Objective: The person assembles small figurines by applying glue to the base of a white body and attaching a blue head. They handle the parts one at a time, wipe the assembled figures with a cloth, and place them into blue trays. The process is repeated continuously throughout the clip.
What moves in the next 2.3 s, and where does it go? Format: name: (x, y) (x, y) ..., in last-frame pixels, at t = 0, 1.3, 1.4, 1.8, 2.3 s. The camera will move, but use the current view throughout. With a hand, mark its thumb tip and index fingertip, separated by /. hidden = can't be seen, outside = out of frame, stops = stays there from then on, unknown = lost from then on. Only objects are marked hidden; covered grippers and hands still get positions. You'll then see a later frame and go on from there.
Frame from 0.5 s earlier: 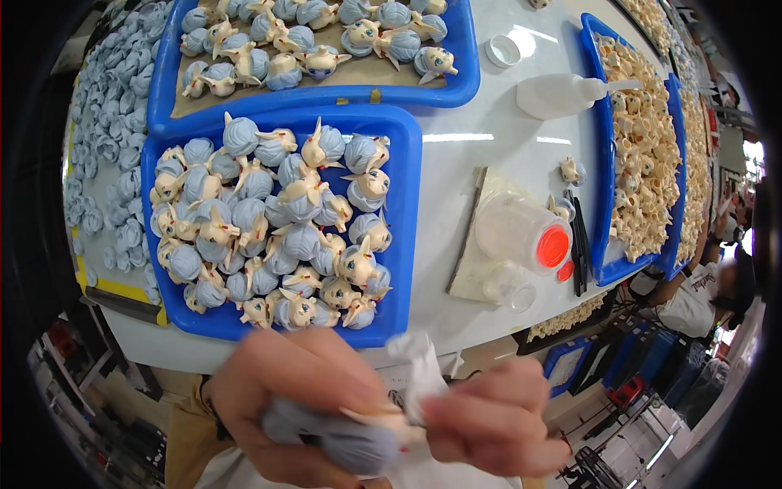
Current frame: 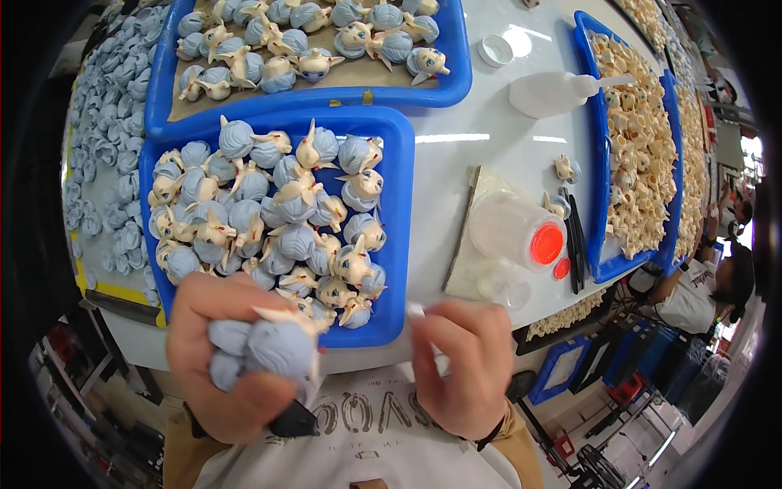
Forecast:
bunch of light blue hair pieces: (227, 352) (347, 447) (326, 443) (403, 383) (388, 414)
small white cloth: (428, 336) (454, 310) stops
left hand: (279, 386)/(254, 292) (410, 461)/(417, 450) (389, 474)/(397, 461) (385, 376)/(440, 369) (417, 421)/(430, 397)
right hand: (420, 357)/(428, 347) (505, 486)/(526, 467) (610, 430)/(607, 417) (610, 240)/(614, 231) (488, 440)/(488, 425)

